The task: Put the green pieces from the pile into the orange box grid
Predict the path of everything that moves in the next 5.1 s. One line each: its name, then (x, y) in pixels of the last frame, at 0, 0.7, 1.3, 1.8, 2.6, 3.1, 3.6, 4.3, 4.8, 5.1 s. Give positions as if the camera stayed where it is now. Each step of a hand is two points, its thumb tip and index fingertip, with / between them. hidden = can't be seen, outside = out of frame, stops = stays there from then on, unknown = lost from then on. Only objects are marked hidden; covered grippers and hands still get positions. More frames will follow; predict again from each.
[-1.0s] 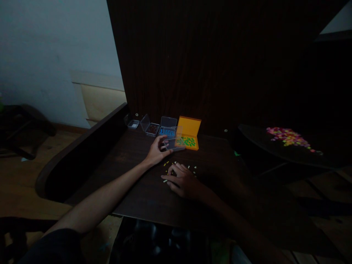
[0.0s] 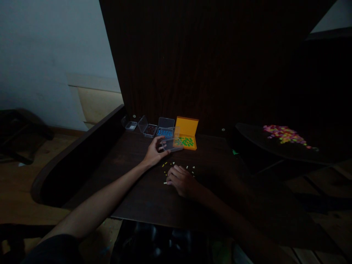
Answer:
clear plastic hinged box: (171, 144) (172, 145) (173, 146) (173, 146) (173, 146) (181, 153) (185, 158) (173, 146) (177, 151) (182, 154)
small pale green piece: (166, 183) (188, 162) (191, 162) (191, 162) (191, 163) (194, 154) (188, 156) (175, 144) (179, 148) (184, 153)
left hand: (171, 152)/(165, 139) (170, 152)/(165, 139) (171, 154)/(166, 140) (172, 155)/(168, 138) (172, 157)/(167, 135) (178, 165)/(176, 140) (183, 170)/(181, 145) (173, 155)/(166, 134) (175, 159)/(172, 139) (178, 166)/(178, 144)
right hand: (167, 183)/(168, 183) (191, 161)/(190, 164) (193, 160)/(192, 164) (197, 160)/(192, 160) (192, 162)/(188, 162) (193, 153)/(193, 154) (194, 155)/(191, 154) (179, 166)/(173, 164) (187, 162)/(186, 163) (191, 155)/(191, 155)

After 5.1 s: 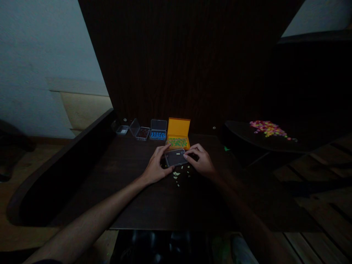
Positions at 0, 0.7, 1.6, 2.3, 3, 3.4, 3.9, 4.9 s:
clear plastic hinged box: (176, 155) (178, 159) (176, 157) (167, 149) (168, 150) (168, 150) (175, 157) (172, 154)
small pale green piece: (178, 154) (183, 157) (180, 156) (170, 146) (171, 147) (171, 148) (179, 156) (174, 153)
left hand: (173, 167)/(172, 145) (176, 171)/(176, 147) (175, 170)/(174, 148) (168, 158)/(163, 142) (169, 160)/(164, 144) (169, 161)/(165, 144) (175, 170)/(174, 150) (171, 165)/(169, 147)
right hand: (185, 155)/(185, 155) (187, 158)/(182, 158) (185, 158)/(181, 154) (177, 171)/(170, 171) (174, 169)/(173, 169) (178, 161)/(175, 162) (184, 157)/(182, 158) (189, 160)/(188, 161)

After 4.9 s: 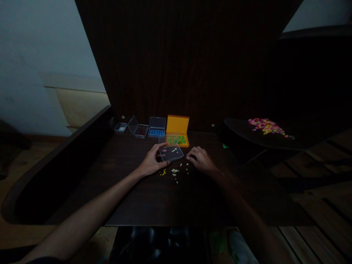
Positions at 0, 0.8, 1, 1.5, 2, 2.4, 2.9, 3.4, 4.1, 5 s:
clear plastic hinged box: (171, 152) (175, 156) (176, 156) (175, 156) (176, 157) (172, 153) (174, 154) (176, 158) (172, 153) (173, 153)
left hand: (170, 162)/(168, 145) (174, 168)/(174, 149) (175, 169)/(174, 149) (175, 169)/(175, 149) (175, 169)/(175, 149) (171, 164)/(170, 146) (173, 165)/(172, 148) (176, 170)/(177, 151) (171, 163)/(170, 146) (172, 164)/(171, 146)
right hand: (188, 157)/(187, 159) (185, 155)/(181, 153) (184, 155)/(182, 156) (181, 159)/(179, 156) (186, 156)/(183, 154) (189, 164)/(189, 162) (188, 157)/(187, 158) (186, 162)/(185, 161) (190, 172)/(188, 172) (189, 173)/(186, 170)

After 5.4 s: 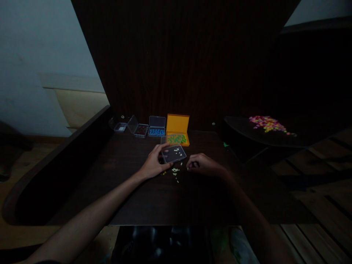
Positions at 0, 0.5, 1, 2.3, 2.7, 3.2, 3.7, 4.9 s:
left hand: (172, 164)/(171, 146) (173, 164)/(171, 145) (172, 164)/(171, 146) (178, 171)/(178, 151) (177, 170)/(177, 150) (171, 162)/(169, 145) stops
right hand: (189, 171)/(188, 169) (188, 170)/(185, 168) (188, 166)/(186, 167) (181, 160)/(177, 158) (182, 157)/(178, 155) (186, 164)/(182, 163) (184, 165)/(185, 165) (179, 172)/(176, 168)

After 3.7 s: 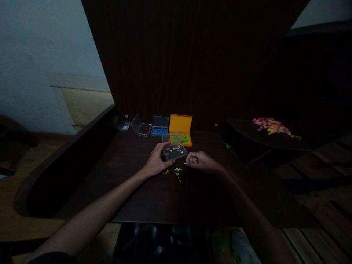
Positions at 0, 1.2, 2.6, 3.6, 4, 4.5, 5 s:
right hand: (187, 164)/(187, 165) (181, 172)/(178, 168) (181, 164)/(181, 166) (173, 157)/(170, 151) (176, 157)/(173, 156) (176, 159)/(173, 160) (180, 155)/(175, 156)

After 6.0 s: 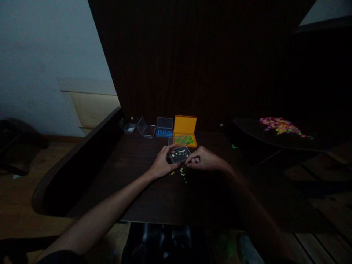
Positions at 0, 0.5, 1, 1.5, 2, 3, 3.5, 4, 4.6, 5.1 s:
right hand: (188, 166)/(185, 166) (184, 170)/(182, 171) (185, 159)/(184, 159) (185, 162)/(184, 162) (183, 173)/(178, 173) (183, 173)/(180, 174) (183, 161)/(181, 161) (182, 160)/(179, 160) (183, 155)/(181, 155) (187, 152)/(184, 152)

